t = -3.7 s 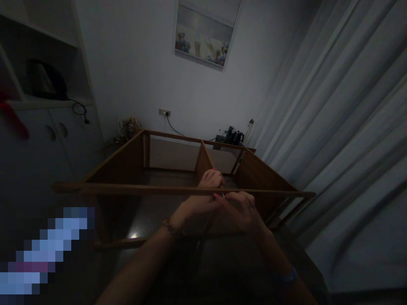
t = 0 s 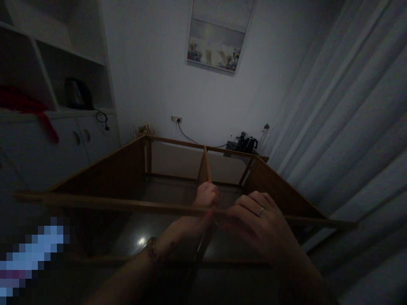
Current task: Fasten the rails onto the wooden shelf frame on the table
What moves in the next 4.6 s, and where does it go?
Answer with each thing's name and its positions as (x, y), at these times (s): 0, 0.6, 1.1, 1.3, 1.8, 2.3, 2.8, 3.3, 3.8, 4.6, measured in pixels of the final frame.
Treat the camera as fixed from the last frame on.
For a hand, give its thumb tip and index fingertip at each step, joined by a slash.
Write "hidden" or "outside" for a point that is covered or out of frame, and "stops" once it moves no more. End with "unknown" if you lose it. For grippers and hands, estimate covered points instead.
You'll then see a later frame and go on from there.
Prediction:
small metal hex key: (216, 222) (215, 222) (206, 237) (200, 228) (204, 225) (208, 222) (213, 218) hidden hidden hidden
left hand: (212, 213)/(215, 210) (209, 213)/(215, 210) (220, 223)/(218, 212) (209, 215)/(216, 209) (221, 202)/(216, 207) unknown
right hand: (225, 222)/(230, 220) (215, 225)/(222, 230) (214, 219)/(208, 223) (212, 219)/(209, 223) (213, 216)/(196, 220) (213, 217)/(215, 206) (215, 219)/(228, 226) (211, 222)/(211, 210) (207, 223)/(202, 226) (206, 229)/(206, 227)

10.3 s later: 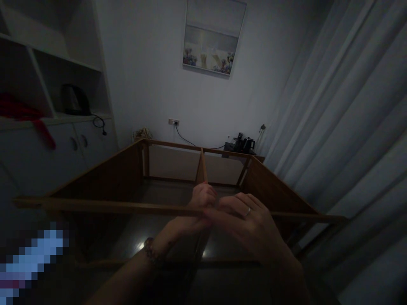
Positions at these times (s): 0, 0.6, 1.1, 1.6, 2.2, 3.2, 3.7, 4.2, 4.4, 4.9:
wooden shelf frame: (202, 173) (202, 173) (202, 173) (202, 174) (202, 173) (201, 175) (201, 175) (201, 176) (201, 175) (201, 188)
right hand: (217, 216)/(206, 213) (216, 216)/(212, 217) (217, 216)/(211, 217) (216, 216)/(206, 217) (216, 216)/(211, 218) (214, 210)/(208, 210) (213, 213)/(213, 215) (214, 217)/(218, 220) (209, 216)/(216, 217) (237, 281)/(235, 292)

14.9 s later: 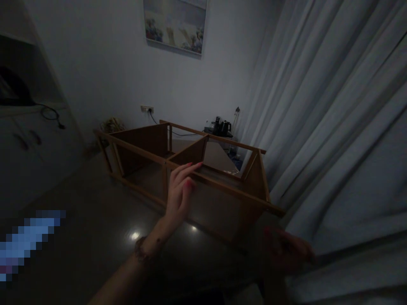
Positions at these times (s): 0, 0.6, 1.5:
wooden shelf frame: (186, 158) (184, 165) (181, 167)
left hand: (190, 181)/(200, 186) (193, 207)/(191, 229) (177, 206)/(179, 229)

